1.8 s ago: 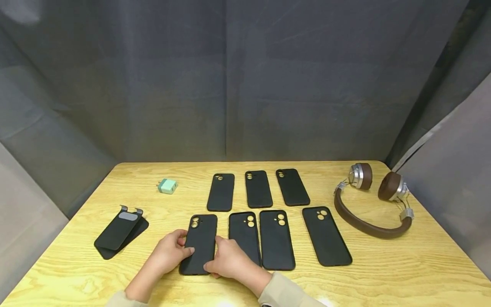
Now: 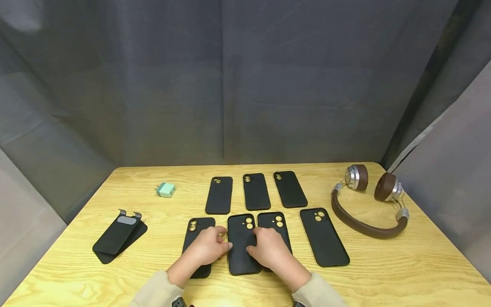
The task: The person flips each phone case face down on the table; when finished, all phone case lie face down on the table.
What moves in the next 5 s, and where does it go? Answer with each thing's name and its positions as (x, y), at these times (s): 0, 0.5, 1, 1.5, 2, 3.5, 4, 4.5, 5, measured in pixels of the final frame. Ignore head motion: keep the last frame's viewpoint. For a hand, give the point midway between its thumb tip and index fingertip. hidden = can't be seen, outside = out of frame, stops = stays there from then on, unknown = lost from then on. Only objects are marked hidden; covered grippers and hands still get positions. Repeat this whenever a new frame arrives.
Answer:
black phone case: (242, 244) (243, 244) (243, 244) (241, 241) (237, 245) (239, 247) (241, 246) (245, 235) (238, 228)
left hand: (237, 235) (238, 235) (239, 236) (237, 228) (241, 225) (248, 223) (248, 221) (241, 219) (234, 218)
right hand: (257, 239) (263, 238) (263, 239) (261, 239) (249, 248) (241, 242) (246, 241) (252, 229) (255, 225)

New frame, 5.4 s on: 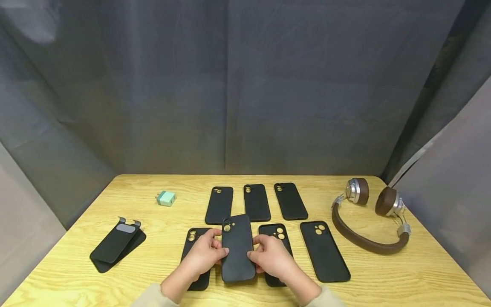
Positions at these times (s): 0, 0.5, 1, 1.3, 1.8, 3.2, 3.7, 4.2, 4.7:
black phone case: (238, 248) (237, 255) (237, 258) (237, 260) (237, 255) stops
left hand: (235, 239) (237, 245) (236, 250) (237, 250) (238, 249) (276, 245) (275, 244) (272, 240) (271, 232)
right hand: (255, 246) (255, 255) (256, 253) (256, 253) (255, 252) (299, 248) stops

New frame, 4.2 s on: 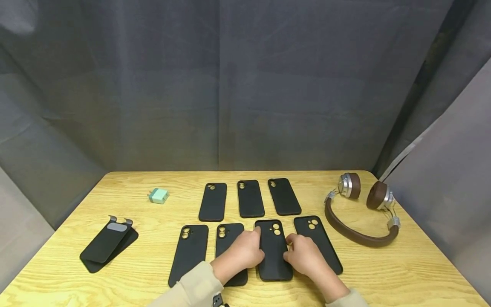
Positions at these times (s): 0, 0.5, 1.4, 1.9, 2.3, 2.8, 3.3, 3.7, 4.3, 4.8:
black phone case: (273, 250) (272, 247) (270, 250) (273, 252) (272, 251) (272, 251) (276, 241) (277, 233) (274, 238) (276, 250)
left hand: (266, 236) (265, 229) (280, 228) (285, 230) (285, 228) (284, 228) (276, 226) (275, 230) (268, 238) (271, 248)
right hand: (292, 245) (289, 244) (276, 254) unknown

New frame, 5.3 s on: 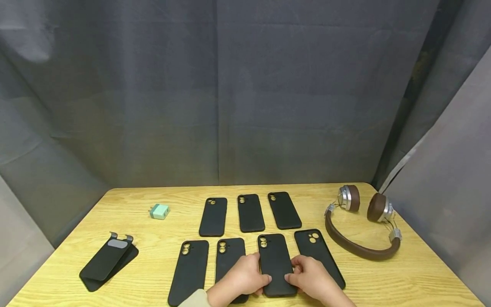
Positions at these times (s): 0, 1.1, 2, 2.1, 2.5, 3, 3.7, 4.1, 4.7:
left hand: (273, 266) (291, 241) (306, 241) (306, 242) (308, 246) (312, 244) (308, 230) (307, 227) (314, 231)
right hand: (293, 268) (320, 250) (336, 258) (336, 259) (336, 261) (339, 261) (328, 261) (321, 265) (318, 260)

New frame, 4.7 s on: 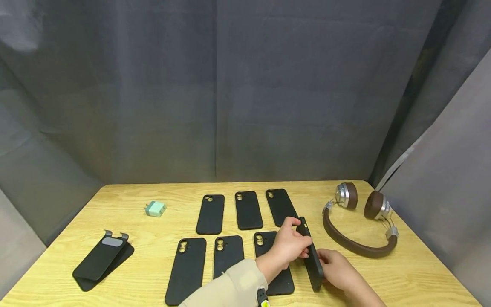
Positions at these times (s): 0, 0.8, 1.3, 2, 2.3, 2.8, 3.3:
black phone case: (311, 254) (310, 255) (311, 254) (315, 243) (313, 241) (310, 243) (314, 255)
left hand: (312, 229) (312, 230) (311, 232) (311, 237) (307, 238) (304, 243) (309, 252)
right hand: (317, 258) (319, 256) (322, 256) (330, 247) (331, 246) (330, 249) (331, 259)

